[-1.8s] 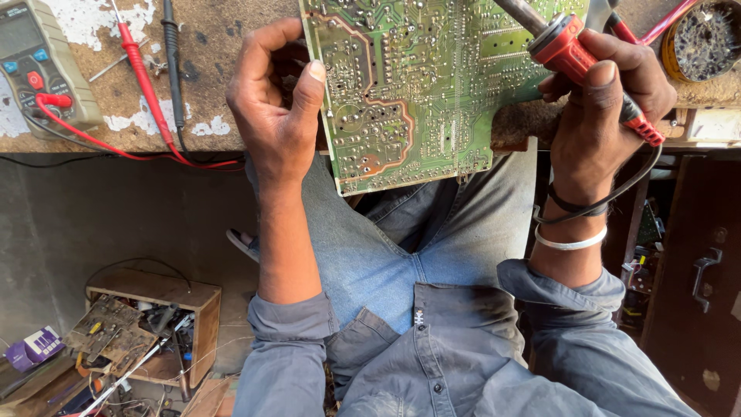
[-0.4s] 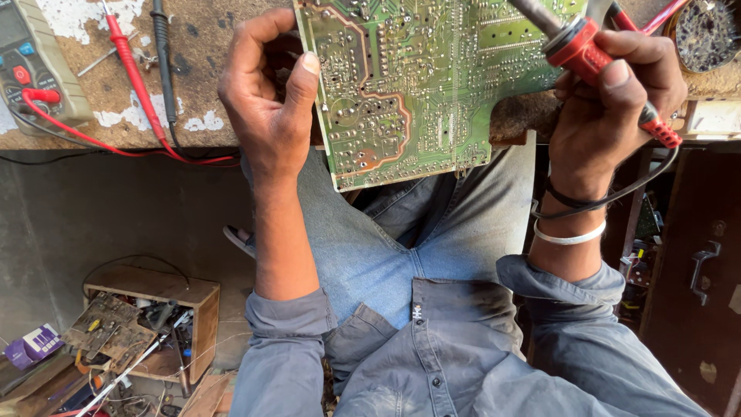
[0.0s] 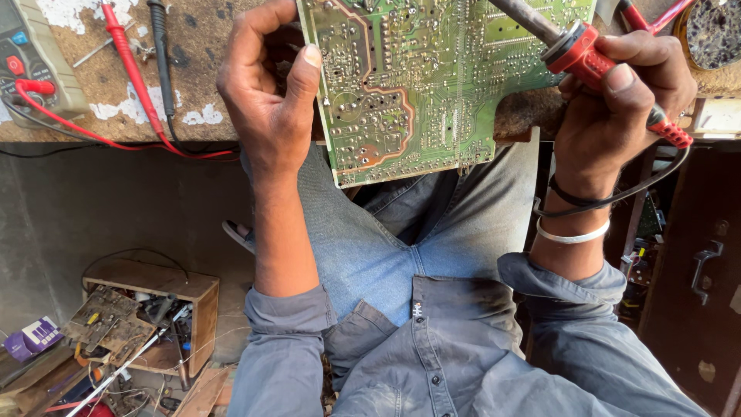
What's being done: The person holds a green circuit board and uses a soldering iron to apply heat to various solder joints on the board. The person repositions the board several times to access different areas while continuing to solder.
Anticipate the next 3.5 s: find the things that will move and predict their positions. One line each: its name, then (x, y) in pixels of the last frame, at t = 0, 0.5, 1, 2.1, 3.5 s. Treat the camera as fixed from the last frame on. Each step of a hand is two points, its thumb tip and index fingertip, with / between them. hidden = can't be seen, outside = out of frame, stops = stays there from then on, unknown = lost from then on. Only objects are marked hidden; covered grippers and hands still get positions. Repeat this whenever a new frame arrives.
green circuit board: (434, 66) (432, 70) (430, 72) (429, 83) (428, 89)
left hand: (314, 54)/(295, 22) (313, 54)/(297, 28) (312, 55)/(297, 35) (309, 61)/(298, 42) (300, 52)/(286, 69)
right hand: (629, 74)/(606, 57) (621, 71)/(602, 56) (620, 72)/(597, 56) (616, 85)/(606, 66) (594, 95)/(596, 70)

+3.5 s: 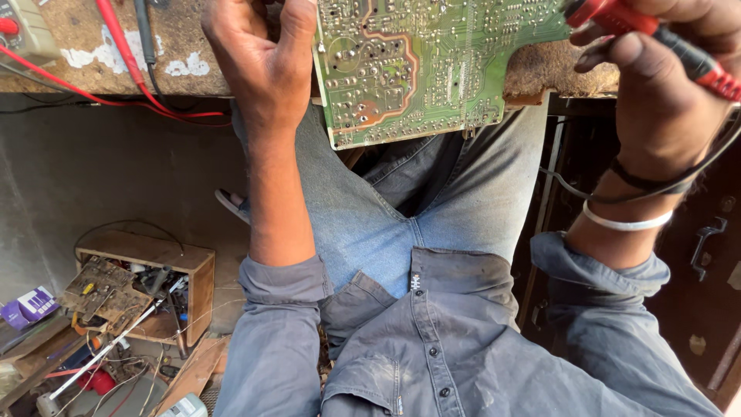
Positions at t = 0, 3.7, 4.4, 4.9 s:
green circuit board: (440, 41) (443, 34) outside outside
red-handled soldering iron: (614, 14) (514, 94) (510, 78) (502, 81)
left hand: outside/(288, 14) (325, 7)/(316, 6) outside/(291, 2) outside
right hand: (622, 44)/(625, 17) (522, 135)/(526, 97) (526, 122)/(536, 96) (514, 120)/(527, 98)

